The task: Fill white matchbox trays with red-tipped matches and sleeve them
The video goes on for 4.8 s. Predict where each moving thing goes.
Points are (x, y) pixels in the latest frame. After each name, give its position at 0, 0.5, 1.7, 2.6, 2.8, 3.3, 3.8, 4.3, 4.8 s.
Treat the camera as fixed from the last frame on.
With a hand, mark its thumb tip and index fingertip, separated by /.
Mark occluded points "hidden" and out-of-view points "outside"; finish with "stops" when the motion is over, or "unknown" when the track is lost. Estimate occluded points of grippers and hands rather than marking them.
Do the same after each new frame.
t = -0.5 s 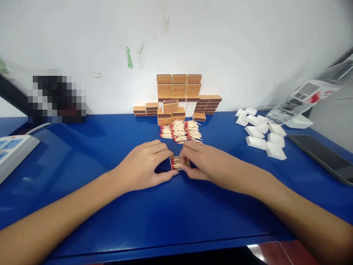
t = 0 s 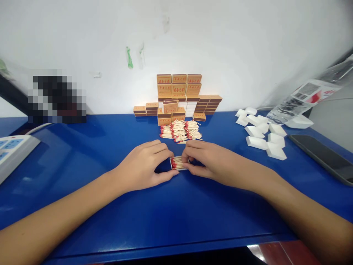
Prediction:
right hand: (185, 167)/(187, 168) (182, 161)/(184, 163) (186, 163)/(184, 166) (184, 160)/(183, 161) (184, 160)/(182, 162) (184, 164)/(182, 167) (185, 166)/(190, 168) (188, 143)/(191, 145) (190, 144)/(196, 147)

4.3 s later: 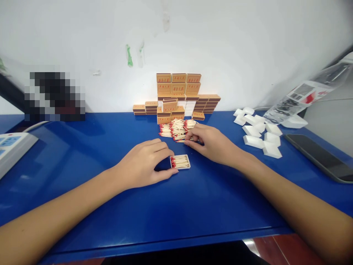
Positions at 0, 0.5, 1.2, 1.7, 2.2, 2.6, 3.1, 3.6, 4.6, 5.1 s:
white matchbox tray: (180, 162) (180, 162) (180, 162) (180, 162) (171, 147) (171, 140) (172, 137) (167, 126) (161, 133) hidden
orange matchbox sleeve: (198, 116) (198, 116) (198, 116) (198, 116) (197, 116) (203, 128) (189, 139) (186, 130) (172, 137) (175, 136)
few red-tipped matches: (183, 141) (184, 145) (177, 156) hidden hidden hidden hidden hidden hidden hidden
left hand: (178, 169)/(174, 160) (177, 169)/(174, 159) (178, 168)/(173, 159) (176, 167)/(172, 158) (170, 155)/(168, 149) (168, 149)/(167, 140) (168, 148)/(166, 135) (163, 136)/(161, 127) (172, 149)/(168, 133) (173, 146)/(169, 132)
right hand: (187, 141)/(190, 143) (189, 142)/(194, 145) (181, 157)/(183, 159) (192, 131)/(194, 135) (199, 120)/(201, 116) (208, 135)/(208, 126) (194, 149)/(195, 136) (193, 140)/(190, 126) (177, 143)/(168, 124) (176, 144)/(172, 126)

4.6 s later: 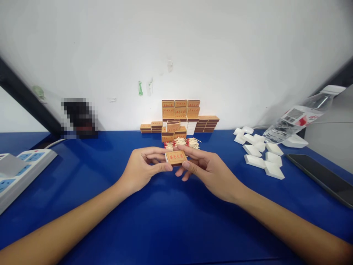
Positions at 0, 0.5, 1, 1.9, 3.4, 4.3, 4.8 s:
orange matchbox sleeve: (176, 158) (178, 156) (139, 124) (146, 124) stops
white matchbox tray: (274, 149) (274, 149) (274, 149) hidden (178, 177) stops
few red-tipped matches: hidden hidden (188, 162) (188, 162) (188, 162) (178, 181) hidden
left hand: (176, 168)/(172, 153) (177, 165)/(173, 152) (138, 125)/(134, 121) (147, 127)/(143, 125) (175, 185)/(176, 174) (176, 182)/(173, 175) (176, 183)/(173, 175)
right hand: (180, 163)/(172, 145) (180, 164)/(176, 146) (201, 143)/(197, 141) (232, 143)/(237, 144) (189, 162)/(192, 163) (180, 178)/(182, 178) (183, 178)/(185, 184)

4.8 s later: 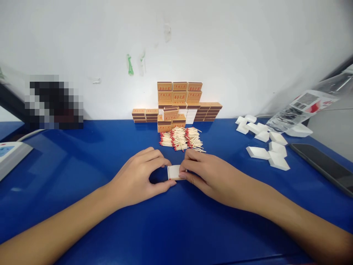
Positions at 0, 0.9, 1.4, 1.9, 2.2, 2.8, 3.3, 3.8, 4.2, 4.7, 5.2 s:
few red-tipped matches: hidden (198, 155) (198, 151) (198, 153) (195, 155) (175, 172) (179, 172) (176, 177) (176, 179) (176, 179) hidden
red-tipped match: hidden hidden hidden hidden hidden hidden hidden hidden hidden (186, 161) (176, 178)
right hand: (183, 172)/(184, 179) (199, 155)/(199, 156) (201, 151)/(204, 154) (200, 151)/(206, 156) (199, 154)/(204, 159) (182, 171)/(184, 174) (189, 173)/(189, 176) (182, 174)/(181, 179) (194, 153)/(193, 156) (192, 161)/(197, 165) (201, 143)/(196, 142)

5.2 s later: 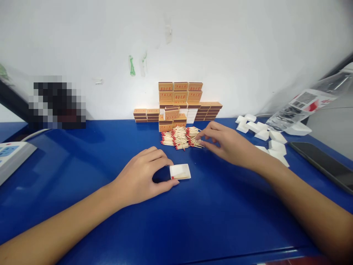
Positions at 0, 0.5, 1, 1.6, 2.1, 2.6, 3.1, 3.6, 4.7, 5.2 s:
few red-tipped matches: (196, 144) (195, 148) (193, 150) (194, 151) (177, 172) (177, 176) (180, 177) (180, 177) hidden hidden
small bunch of red-tipped matches: hidden hidden hidden hidden hidden hidden hidden (196, 146) (181, 169) (178, 175)
right hand: (202, 142)/(198, 141) (199, 142)/(201, 145) (195, 151)/(201, 149) (197, 151)/(203, 156) (183, 171)/(186, 173) (182, 173)/(184, 177) (199, 147)/(203, 149) (202, 148)/(200, 145) (187, 166)/(190, 170) (182, 174)/(188, 176)

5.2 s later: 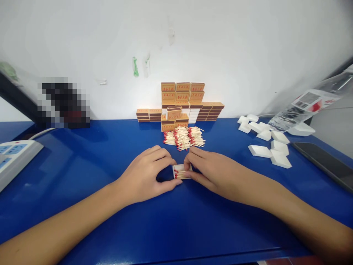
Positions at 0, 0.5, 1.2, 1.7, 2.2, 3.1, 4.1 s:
small bunch of red-tipped matches: hidden hidden hidden (198, 143) (196, 146) (180, 169) (180, 170)
right hand: (184, 173)/(190, 174) (184, 171)/(187, 173) (193, 145)/(182, 144) (201, 146)/(202, 144) (200, 146)/(204, 150) (185, 167)/(187, 170) (184, 167)/(182, 169)

